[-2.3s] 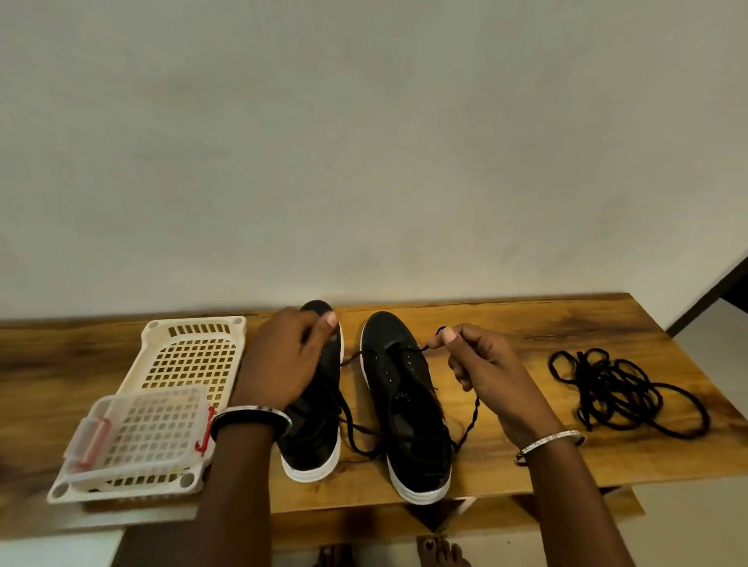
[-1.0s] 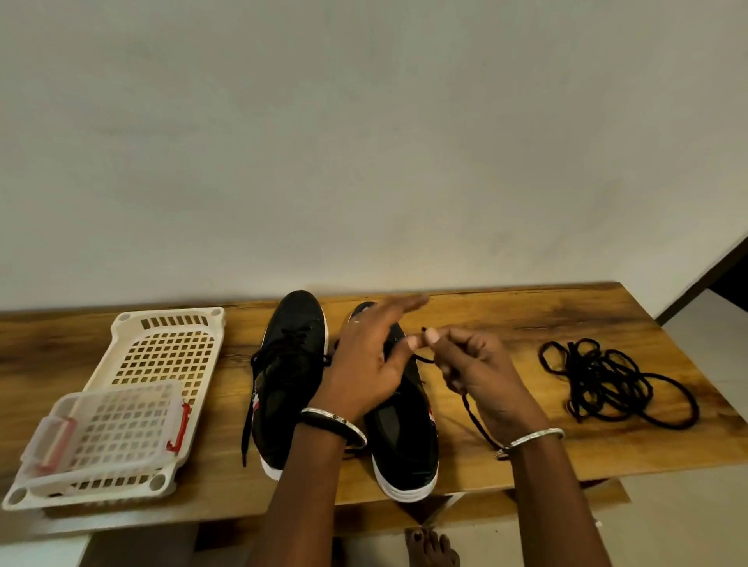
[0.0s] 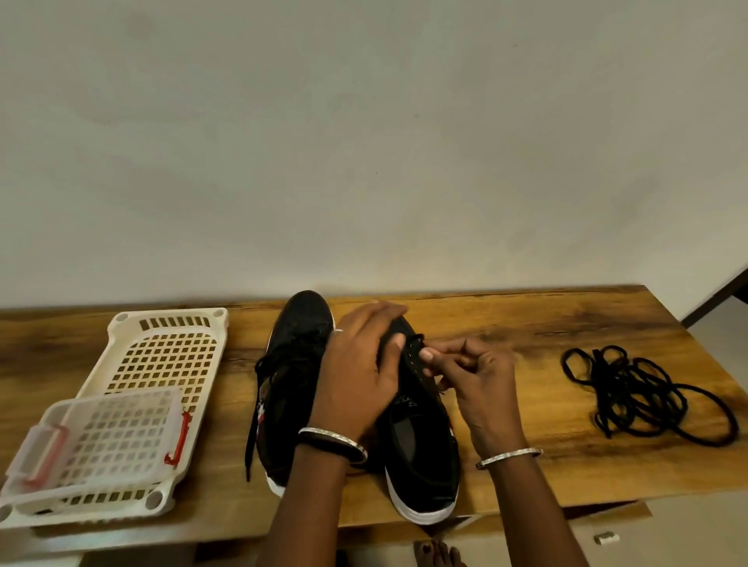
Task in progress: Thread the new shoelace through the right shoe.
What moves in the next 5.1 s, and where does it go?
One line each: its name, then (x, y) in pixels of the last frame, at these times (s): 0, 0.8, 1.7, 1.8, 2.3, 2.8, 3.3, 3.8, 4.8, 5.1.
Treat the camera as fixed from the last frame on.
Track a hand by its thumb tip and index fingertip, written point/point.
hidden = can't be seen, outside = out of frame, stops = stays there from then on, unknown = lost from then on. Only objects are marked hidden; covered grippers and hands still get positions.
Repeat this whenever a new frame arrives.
black shoelace: (416, 348) (409, 349) (420, 345) (422, 345) (422, 347) (412, 345) (428, 344) (398, 344) (405, 345) (416, 340)
left hand: (396, 334)/(403, 307) (415, 342)/(415, 327) (399, 336)/(400, 337) (401, 337)/(401, 338) (402, 333)/(404, 333) (400, 334)/(405, 328) (330, 325)/(346, 295) (295, 313)/(303, 295) (359, 328)/(354, 335) (307, 288)/(314, 300)
right hand: (426, 351)/(430, 347) (412, 337)/(415, 334) (439, 349)/(454, 375) (440, 347)/(433, 374) (442, 344)/(416, 338) (416, 343)/(416, 345) (516, 326)/(525, 335) (430, 356)/(435, 363) (443, 351)/(443, 362) (510, 320)/(511, 322)

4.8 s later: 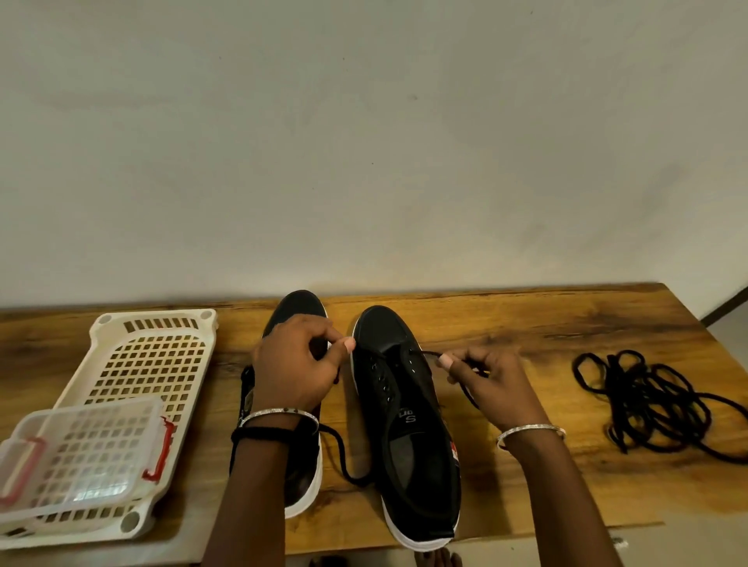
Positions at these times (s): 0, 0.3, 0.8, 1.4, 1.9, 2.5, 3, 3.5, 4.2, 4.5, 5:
black shoelace: (403, 352) (414, 349) (395, 350) (397, 352) (413, 353) (436, 377) (527, 325) (593, 200) outside outside outside
left hand: (354, 334)/(347, 342) (295, 292)/(302, 305) (361, 352)/(357, 336) (346, 316)/(341, 327) (339, 299)/(332, 333) (318, 313)/(318, 363) outside/(324, 9) outside unknown
right hand: (445, 358)/(445, 370) (519, 325)/(520, 329) (429, 357)/(431, 348) (422, 359)/(428, 365) (437, 363)/(447, 375) (494, 344)/(497, 412) (651, 94)/(578, 175) unknown

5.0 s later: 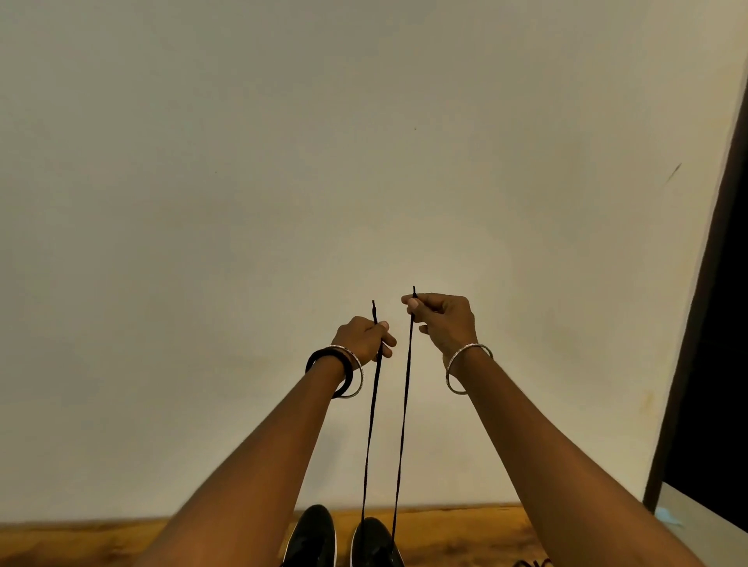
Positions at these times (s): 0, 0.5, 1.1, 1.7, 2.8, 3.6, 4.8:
black shoelace: (404, 409) (395, 409) (410, 452) outside (373, 558) stops
black sneaker with white sole: (375, 547) (375, 547) (375, 547) (375, 547) outside outside outside
left hand: (382, 320)/(393, 343) (381, 314)/(394, 339) (373, 365)/(385, 390) (348, 559)/(361, 553) (372, 562)/(368, 551) (369, 559)/(373, 551) (370, 552)/(369, 555)
right hand: (412, 301)/(406, 297) (392, 308)/(395, 302) (425, 343)/(419, 348) (414, 527)/(413, 528) (378, 562)/(375, 556) (384, 560)/(379, 552) (381, 560)/(380, 547)

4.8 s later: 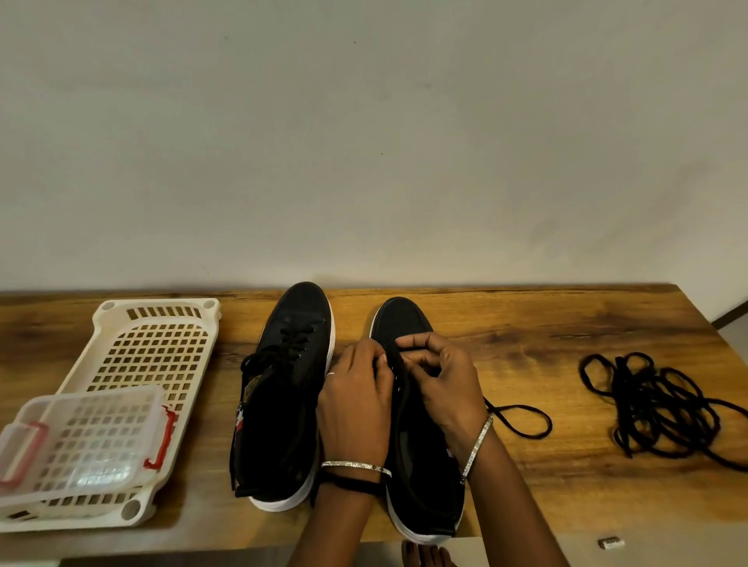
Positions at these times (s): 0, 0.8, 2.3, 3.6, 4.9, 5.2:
black shoelace: (395, 359) (358, 393) (358, 405) (400, 360) (371, 400) (373, 395)
left hand: (381, 354)/(380, 358) (369, 346)/(359, 331) (332, 324)/(333, 346) (384, 355)/(381, 368) (375, 326)/(396, 333) (387, 340)/(386, 342)
right hand: (399, 360)/(397, 345) (393, 369)/(393, 353) (398, 375)/(421, 330) (404, 372)/(421, 331) (390, 355)/(392, 355) (377, 368)/(380, 374)

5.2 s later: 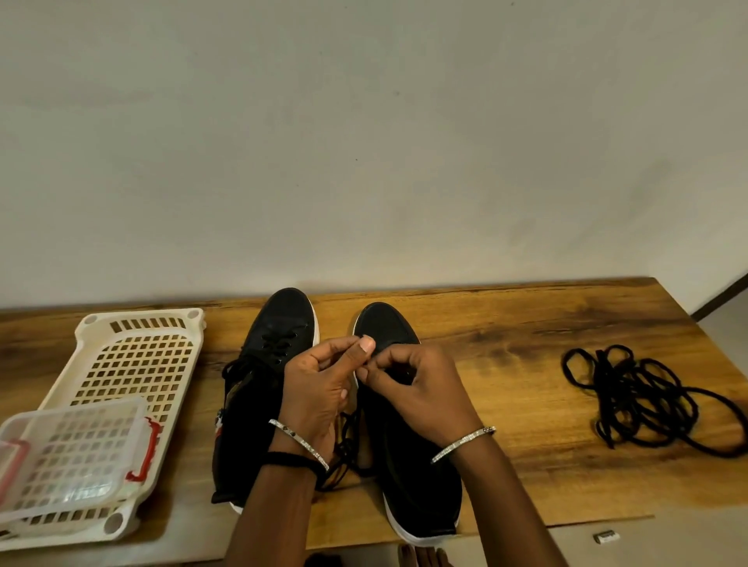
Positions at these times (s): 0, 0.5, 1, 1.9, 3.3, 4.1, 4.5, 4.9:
black shoelace: (354, 397) (438, 351) (417, 358) (398, 350) (404, 358) (402, 357) (415, 351) (454, 376)
left hand: (366, 342)/(366, 344) (328, 335)/(334, 350) (325, 333)/(310, 325) (375, 342)/(376, 333) (394, 359)/(395, 354) (394, 361)/(398, 352) (405, 363)/(400, 355) (413, 384)/(385, 342)
right hand: (357, 370)/(361, 375) (541, 302)/(537, 329) (504, 318)/(484, 325) (419, 353)/(421, 348) (420, 369)/(408, 356) (412, 361)/(410, 357) (436, 337)/(432, 343) (482, 342)/(482, 347)

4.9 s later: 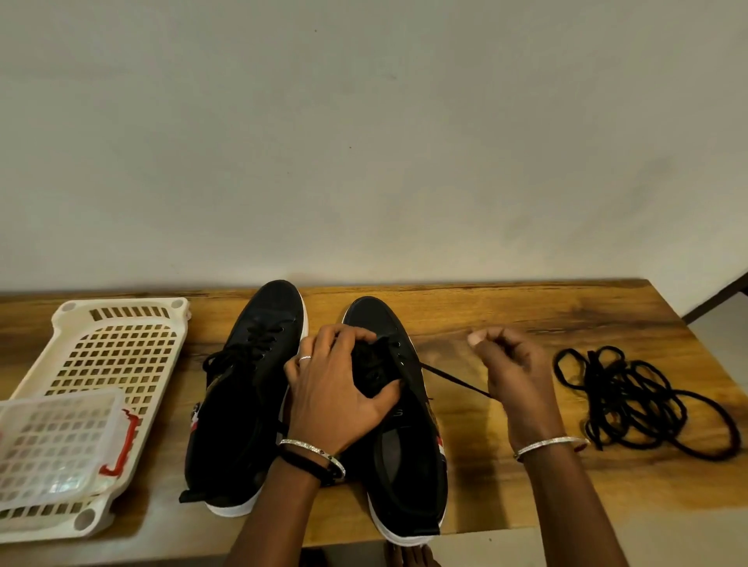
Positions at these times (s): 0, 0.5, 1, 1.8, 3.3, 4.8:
black shoelace: (444, 374) (434, 343) (414, 362) (407, 357) (383, 338) (385, 341)
black sneaker with white sole: (399, 421) (397, 420) (396, 421) (397, 421) (381, 408) (382, 415)
left hand: (402, 382)/(375, 337) (407, 381)/(359, 315) (400, 387)/(349, 312) (375, 368)/(350, 339) (354, 342)/(352, 348) (350, 338)/(345, 367)
right hand: (474, 340)/(474, 345) (465, 326)/(459, 338) (409, 370)/(409, 365) (421, 358)/(425, 352) (416, 341)/(404, 330) (404, 350)/(413, 346)

